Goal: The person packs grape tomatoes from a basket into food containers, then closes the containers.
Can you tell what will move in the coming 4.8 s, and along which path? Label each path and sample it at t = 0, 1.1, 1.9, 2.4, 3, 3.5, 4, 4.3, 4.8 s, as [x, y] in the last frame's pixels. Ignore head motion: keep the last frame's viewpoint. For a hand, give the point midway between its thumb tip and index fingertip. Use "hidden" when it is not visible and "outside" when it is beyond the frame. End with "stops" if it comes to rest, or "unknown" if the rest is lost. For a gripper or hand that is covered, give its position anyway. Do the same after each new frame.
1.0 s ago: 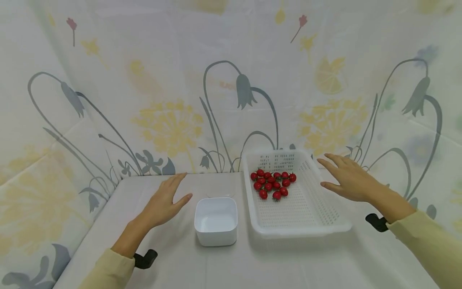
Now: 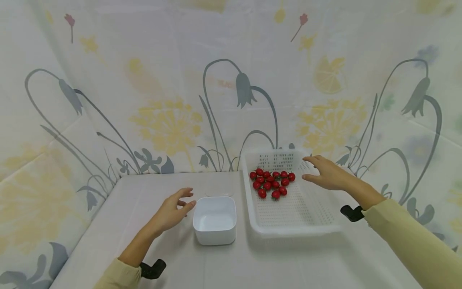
red grape tomato: [283, 190] [283, 190] [283, 190] [283, 190] [283, 192] [285, 190] [286, 185] [286, 182] [286, 180]
left hand: [197, 195] [201, 202] stops
right hand: [304, 167] [293, 171] [288, 182] [286, 189] [281, 190] [284, 187] [285, 183] [285, 180] [285, 176]

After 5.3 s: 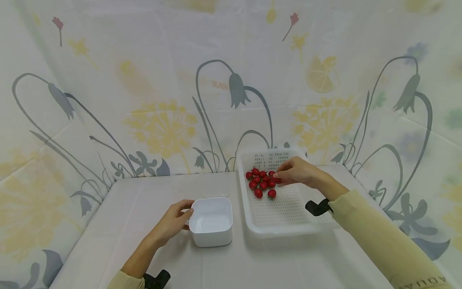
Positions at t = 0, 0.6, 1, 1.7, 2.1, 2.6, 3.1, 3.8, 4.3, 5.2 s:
red grape tomato: [277, 179] [270, 181] [259, 184] [234, 199] [221, 206] [210, 213] [205, 213] [201, 215] [203, 221] [203, 223]
right hand: [276, 176] [269, 178] [260, 184] [234, 198] [222, 205] [210, 212] [206, 212] [202, 215] [208, 221] [208, 219]

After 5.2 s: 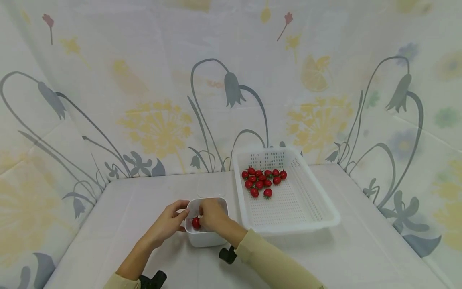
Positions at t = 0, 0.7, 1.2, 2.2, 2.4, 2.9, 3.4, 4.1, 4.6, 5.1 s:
right hand: [204, 219] [199, 212] [214, 200] [268, 175] [272, 175] [275, 184] [273, 189] [268, 192] [268, 194] [268, 187]

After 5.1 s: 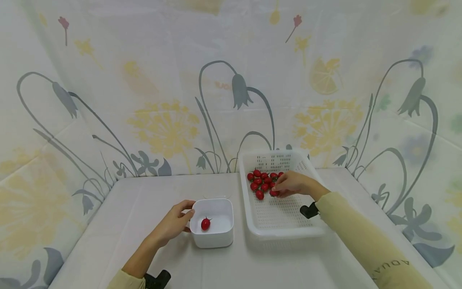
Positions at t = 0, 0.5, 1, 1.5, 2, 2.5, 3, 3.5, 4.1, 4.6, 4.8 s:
red grape tomato: [274, 192] [275, 187] [275, 185] [275, 184] [271, 184] [263, 184] [251, 186] [234, 198] [215, 206] [207, 216] [204, 219]
right hand: [274, 190] [276, 186] [278, 182] [276, 182] [272, 181] [265, 182] [253, 184] [236, 196] [217, 203] [209, 214] [206, 218]

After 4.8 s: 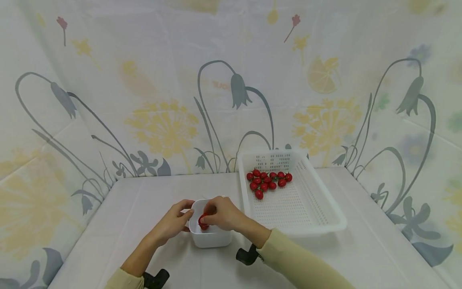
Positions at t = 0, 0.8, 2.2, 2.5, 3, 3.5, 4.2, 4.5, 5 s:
red grape tomato: [203, 219] [200, 229] hidden hidden [204, 230] stops
right hand: [205, 218] [201, 230] [203, 228] [205, 228] [213, 219] [224, 212] [248, 195] [257, 192] [267, 186]

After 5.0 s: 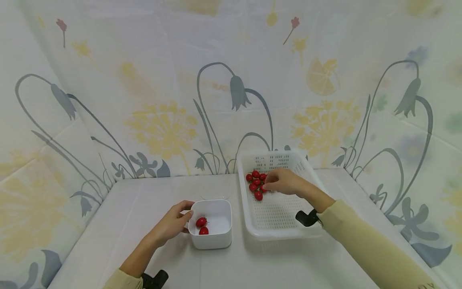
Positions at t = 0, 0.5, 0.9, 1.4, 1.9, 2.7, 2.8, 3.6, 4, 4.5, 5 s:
red grape tomato: [258, 196] [258, 196] [258, 196] [258, 196] [258, 196] [257, 198] [257, 198] [257, 194] [257, 193] [253, 194] [247, 194]
right hand: [267, 188] [268, 190] [265, 192] [264, 193] [259, 194] [256, 195] [256, 194] [257, 190] [256, 190] [254, 191] [249, 192]

